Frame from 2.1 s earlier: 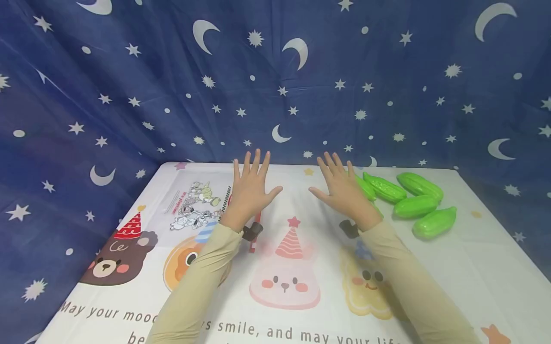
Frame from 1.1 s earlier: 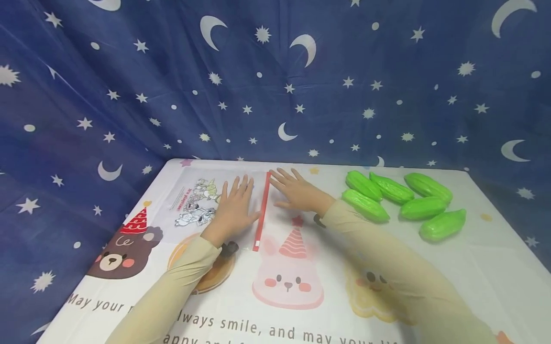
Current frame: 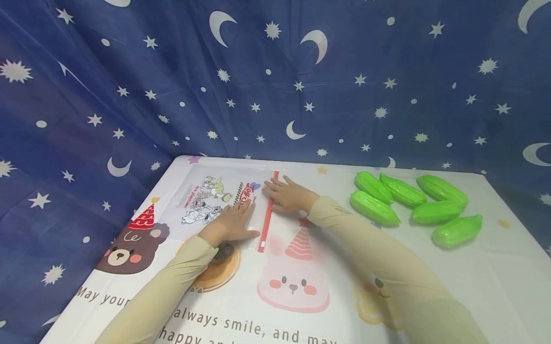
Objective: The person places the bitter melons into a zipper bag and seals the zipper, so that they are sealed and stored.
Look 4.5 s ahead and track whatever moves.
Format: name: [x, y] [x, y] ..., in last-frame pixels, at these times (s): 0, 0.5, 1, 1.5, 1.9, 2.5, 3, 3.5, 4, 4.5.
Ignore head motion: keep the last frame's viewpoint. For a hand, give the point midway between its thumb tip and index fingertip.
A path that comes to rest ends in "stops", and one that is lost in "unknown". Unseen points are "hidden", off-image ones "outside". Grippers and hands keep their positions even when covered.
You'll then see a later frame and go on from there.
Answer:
clear cartoon-printed bag with red zipper: [224, 203] [225, 203] [226, 203] [230, 205] [231, 207] [236, 219] stops
right hand: [265, 198] [262, 197] [262, 185] [264, 186] [273, 178] [275, 176] [281, 172] [319, 171] [359, 189] [375, 204]

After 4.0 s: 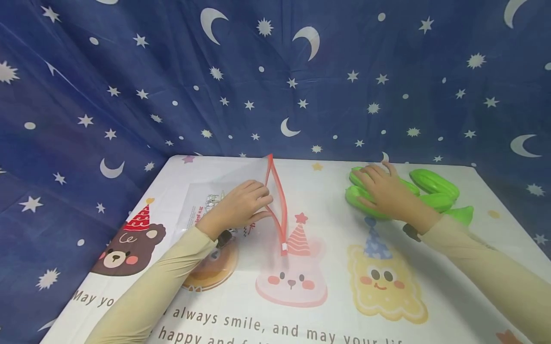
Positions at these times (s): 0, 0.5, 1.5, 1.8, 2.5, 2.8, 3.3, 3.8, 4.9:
clear cartoon-printed bag with red zipper: [230, 215] [230, 217] [231, 216] [230, 216] [232, 216] [235, 215] [237, 215] [240, 214] [248, 208]
green bitter melon: [367, 202] [369, 202] [367, 202] [364, 205] [348, 186] [330, 182] [304, 184] [293, 185] [282, 204]
left hand: [270, 207] [272, 210] [272, 210] [272, 210] [273, 210] [275, 209] [277, 209] [280, 206] [281, 203]
right hand: [354, 185] [369, 199] [370, 204] [369, 206] [358, 184] [340, 181] [314, 181] [303, 180] [295, 184]

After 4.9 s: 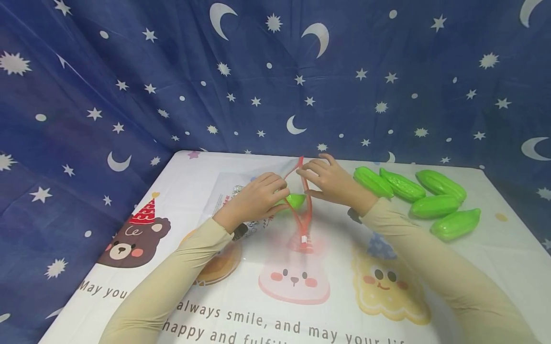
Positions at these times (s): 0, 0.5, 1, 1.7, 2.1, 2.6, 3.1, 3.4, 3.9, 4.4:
green bitter melon: [373, 183] [373, 183] [373, 183] [371, 182] [370, 182] [370, 183] [369, 184] [367, 183] [366, 179] [345, 187]
right hand: [300, 182] [327, 183] [366, 177] [374, 182] [375, 184] [376, 186] [375, 186] [376, 184] [375, 179] [357, 186]

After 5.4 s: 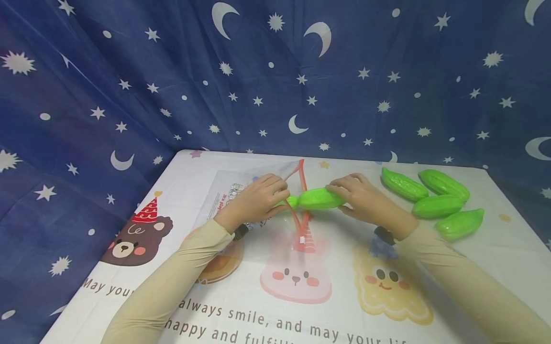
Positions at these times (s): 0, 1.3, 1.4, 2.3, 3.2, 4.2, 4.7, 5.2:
green bitter melon: [322, 199] [300, 211] [299, 211] [284, 215] stops
right hand: [332, 197] [307, 209] [306, 209] [298, 208] [323, 203] [402, 199] [428, 202] [455, 211]

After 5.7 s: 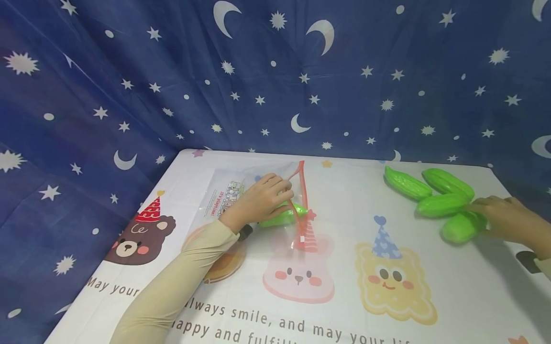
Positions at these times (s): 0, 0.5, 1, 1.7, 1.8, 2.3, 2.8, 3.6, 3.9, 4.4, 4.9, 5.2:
green bitter melon: [464, 226] [453, 229] [432, 228] [412, 232] [411, 231] [403, 228] [396, 225] [393, 225] [390, 223] [379, 212] [353, 210] [338, 212]
right hand: [469, 223] [453, 226] [423, 227] [416, 228] [417, 228] [411, 222] [406, 223] [405, 221] [403, 217] [392, 207] [367, 205] [352, 207]

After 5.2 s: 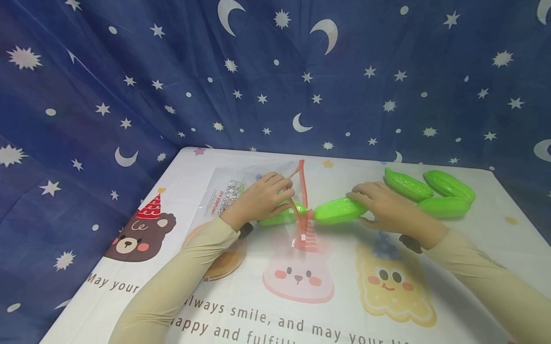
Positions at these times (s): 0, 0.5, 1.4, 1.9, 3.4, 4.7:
green bitter melon: [340, 211] [328, 213] [313, 209] [307, 202] [295, 200] [287, 202]
right hand: [353, 207] [339, 209] [324, 208] [320, 202] [307, 202] [298, 204]

